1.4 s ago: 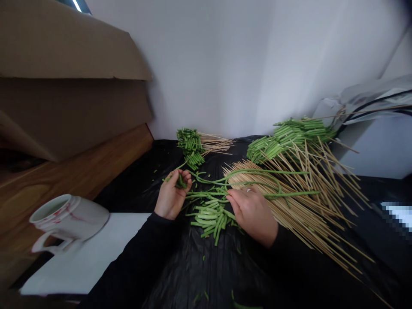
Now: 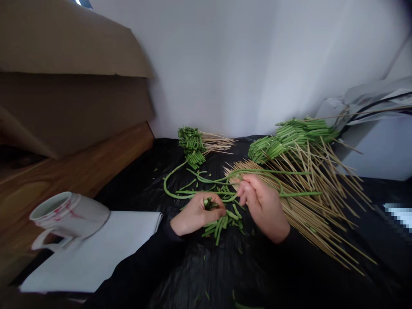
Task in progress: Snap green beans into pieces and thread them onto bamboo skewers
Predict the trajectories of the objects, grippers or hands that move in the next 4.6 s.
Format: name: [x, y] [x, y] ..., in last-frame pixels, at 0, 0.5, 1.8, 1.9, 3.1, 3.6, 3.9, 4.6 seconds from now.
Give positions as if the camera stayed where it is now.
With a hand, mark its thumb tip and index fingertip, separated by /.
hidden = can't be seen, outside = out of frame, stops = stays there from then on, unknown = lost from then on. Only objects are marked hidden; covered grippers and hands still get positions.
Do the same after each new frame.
long green bean: [234, 182] [220, 194] [223, 195] [227, 210] [242, 232] [243, 230] [231, 211] [226, 201]
handful of green bean pieces: [209, 204] [199, 194] [197, 193] [199, 196] [206, 206] [198, 195] [193, 190] [203, 199]
left hand: [228, 214]/[224, 217] [223, 198]/[222, 190] [220, 193]/[219, 194] [221, 194]/[222, 197] [229, 213]/[225, 216] [222, 199]/[222, 196] [213, 190]/[212, 184] [221, 199]/[220, 200]
right hand: [245, 184]/[238, 186] [231, 199]/[222, 181] [228, 198]/[225, 199] [224, 201]/[225, 207] [229, 190]/[227, 197] [222, 207]/[221, 214] [228, 206]/[233, 213] [228, 204]/[232, 217]

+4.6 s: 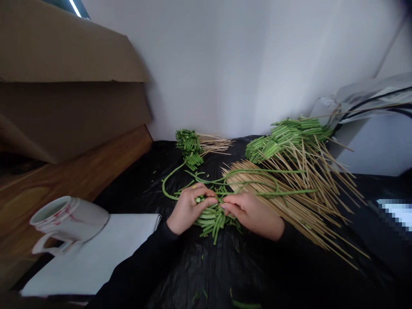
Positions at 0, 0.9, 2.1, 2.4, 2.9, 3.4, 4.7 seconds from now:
long green bean: [222, 201] [219, 199] [218, 199] [221, 190] [217, 199] [220, 201] [219, 195]
left hand: [217, 199]/[217, 200] [204, 183]/[208, 187] [214, 195]/[212, 201] [221, 202]/[216, 206] [213, 189]/[214, 203] [222, 209]/[219, 207] [218, 193]/[217, 197]
right hand: [225, 204]/[229, 216] [223, 202]/[225, 211] [223, 202]/[224, 213] [226, 197]/[224, 205] [226, 200]/[221, 193] [228, 199]/[224, 200] [225, 197]/[219, 195]

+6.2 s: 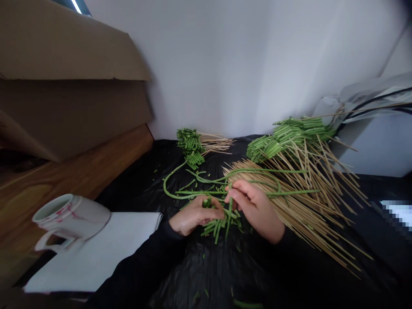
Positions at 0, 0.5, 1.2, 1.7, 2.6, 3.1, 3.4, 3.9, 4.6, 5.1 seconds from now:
long green bean: [230, 210] [223, 199] [220, 198] [221, 196] [224, 201] [221, 202] [221, 201] [225, 209] [232, 198] [221, 195]
handful of green bean pieces: [207, 203] [199, 197] [199, 196] [199, 196] [190, 191] [200, 196] [199, 196] [204, 206] [206, 206] [204, 203]
left hand: [228, 216]/[220, 218] [222, 201]/[218, 200] [220, 205]/[222, 203] [221, 197]/[218, 197] [197, 178]/[201, 184] [218, 193]/[215, 198] [218, 196]/[216, 196] [218, 202]/[220, 203] [229, 214]/[223, 218] [221, 204]/[220, 206]
right hand: [231, 189]/[228, 195] [224, 207]/[216, 189] [227, 204]/[226, 205] [227, 199]/[220, 196] [225, 195]/[221, 201] [220, 203]/[216, 204] [220, 204]/[217, 207] [220, 204]/[220, 209] [233, 187]/[231, 188] [228, 197]/[220, 191]

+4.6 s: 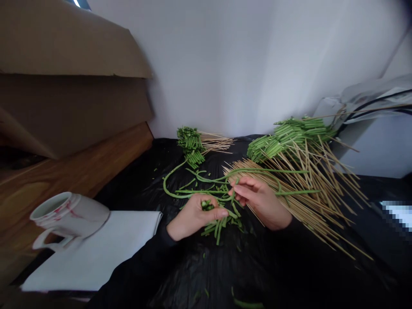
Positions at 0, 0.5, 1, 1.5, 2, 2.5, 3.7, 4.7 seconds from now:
long green bean: [234, 197] [223, 194] [224, 197] [224, 201] [240, 190] [240, 188] hidden hidden
handful of green bean pieces: [207, 205] [205, 202] [203, 200] [208, 206] [216, 224] [215, 223] hidden hidden
long curved green bean: [164, 185] [164, 185] [164, 185] [164, 185] [164, 185] [164, 185] [168, 183] [182, 190]
left hand: [230, 213]/[224, 217] [222, 203]/[221, 205] [224, 199]/[222, 200] [224, 203]/[224, 206] [242, 243]/[233, 240] [237, 243]/[234, 236] [217, 198]/[216, 200] [203, 186]/[209, 173]
right hand: [235, 186]/[233, 187] [229, 197]/[222, 190] [229, 198]/[225, 202] [229, 204]/[226, 210] [241, 180]/[236, 181] [244, 177]/[242, 180] [244, 184]/[236, 183] [235, 187]/[230, 185]

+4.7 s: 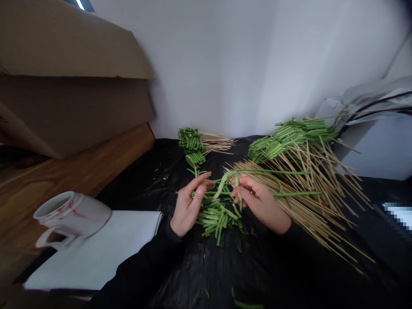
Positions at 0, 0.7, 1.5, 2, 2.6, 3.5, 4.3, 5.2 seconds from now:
long curved green bean: [183, 191] [192, 181] [189, 180] [185, 176] [179, 182] stops
pale green bean: [225, 179] [224, 179] [227, 206] [221, 195] [221, 196] [221, 194] [221, 194] [238, 198]
left hand: [204, 186]/[210, 174] [205, 189]/[210, 184] [212, 194]/[220, 192] [206, 184]/[210, 182] [221, 202]/[220, 203] [219, 192]/[219, 190] [219, 194]/[216, 197] [228, 217]/[230, 213]
right hand: [236, 188]/[231, 185] [241, 187]/[235, 175] [231, 201]/[222, 199] [238, 193]/[229, 185] [232, 199]/[224, 192] [227, 202]/[224, 203] [228, 200]/[225, 202] [237, 186]/[233, 189]

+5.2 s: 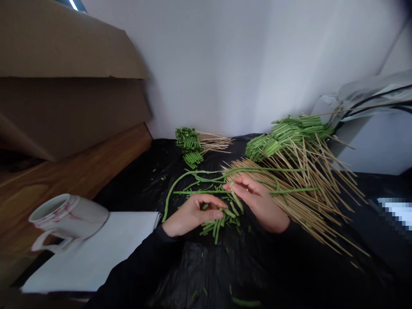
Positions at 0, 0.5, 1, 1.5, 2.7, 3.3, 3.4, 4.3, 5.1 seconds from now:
pale green bean: [234, 197] [218, 195] [219, 199] [218, 198] [223, 196] [224, 205] [228, 199] [218, 199] [219, 199]
left hand: [224, 216]/[227, 212] [217, 195]/[216, 196] [218, 202]/[221, 198] [219, 203]/[218, 201] [200, 182]/[203, 183] [220, 205]/[218, 211] [222, 215]/[219, 220] [218, 205]/[219, 209] [218, 201]/[222, 201]
right hand: [233, 184]/[229, 188] [221, 202]/[222, 194] [225, 200]/[222, 201] [224, 198]/[222, 201] [224, 195]/[223, 199] [223, 196]/[220, 198] [226, 191]/[223, 191] [225, 203]/[217, 199] [226, 201]/[223, 206]

